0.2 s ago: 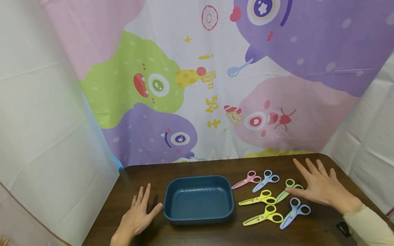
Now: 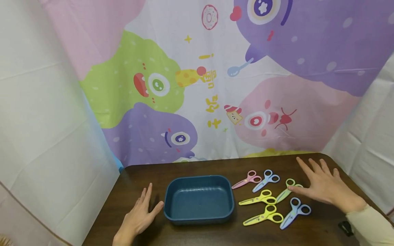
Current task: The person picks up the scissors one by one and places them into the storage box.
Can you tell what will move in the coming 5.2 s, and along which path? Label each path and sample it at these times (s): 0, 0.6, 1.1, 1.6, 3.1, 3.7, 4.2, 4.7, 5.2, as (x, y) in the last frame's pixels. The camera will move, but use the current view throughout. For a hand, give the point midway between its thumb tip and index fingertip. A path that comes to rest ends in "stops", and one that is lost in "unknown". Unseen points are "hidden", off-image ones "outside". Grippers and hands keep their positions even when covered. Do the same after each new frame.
left hand: (157, 188) (160, 187) (163, 185) (165, 185) (171, 192) (170, 195) (169, 199) stops

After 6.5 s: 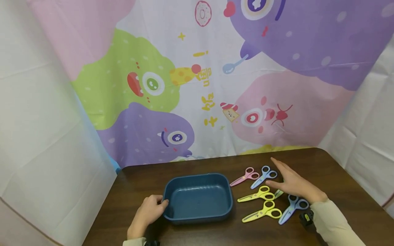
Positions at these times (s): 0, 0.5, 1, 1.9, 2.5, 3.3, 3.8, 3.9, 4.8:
right hand: (263, 167) (261, 168) (259, 164) (254, 164) (250, 165) (246, 169) stops

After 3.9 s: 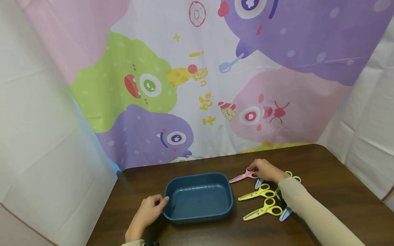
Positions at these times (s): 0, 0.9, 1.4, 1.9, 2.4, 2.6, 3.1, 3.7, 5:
pink scissors: (246, 175) (247, 176) (246, 176) (246, 175) (246, 172) (245, 171) (244, 165) (240, 160) (224, 165)
right hand: (246, 170) (246, 171) (245, 172) (244, 172) (246, 169) (245, 168) (245, 162) (240, 158) (227, 163)

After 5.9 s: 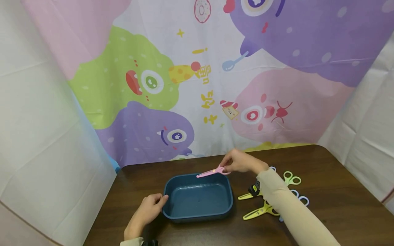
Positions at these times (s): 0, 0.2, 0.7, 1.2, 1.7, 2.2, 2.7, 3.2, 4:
pink scissors: (216, 171) (214, 172) (209, 173) (205, 174) (200, 177) (198, 177) (194, 180) (191, 183) (189, 186)
right hand: (219, 167) (217, 168) (213, 170) (208, 170) (205, 172) (201, 173) (198, 175) (195, 177) (193, 180)

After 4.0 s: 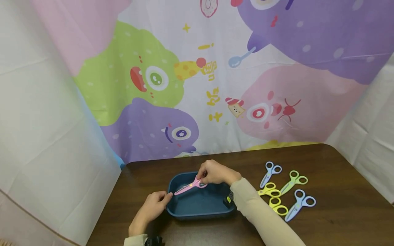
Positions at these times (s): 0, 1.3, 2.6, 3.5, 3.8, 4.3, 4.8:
pink scissors: (193, 184) (193, 190) (195, 194) stops
right hand: (197, 178) (196, 183) (197, 186) (197, 186) (195, 182) (201, 175) (207, 171)

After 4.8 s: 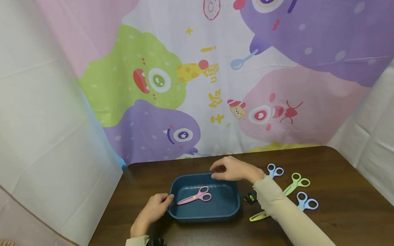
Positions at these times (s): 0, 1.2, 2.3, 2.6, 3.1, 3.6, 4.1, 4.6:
right hand: (208, 172) (237, 166) (264, 174) (267, 177) (266, 181) (265, 184) (265, 187) (264, 188)

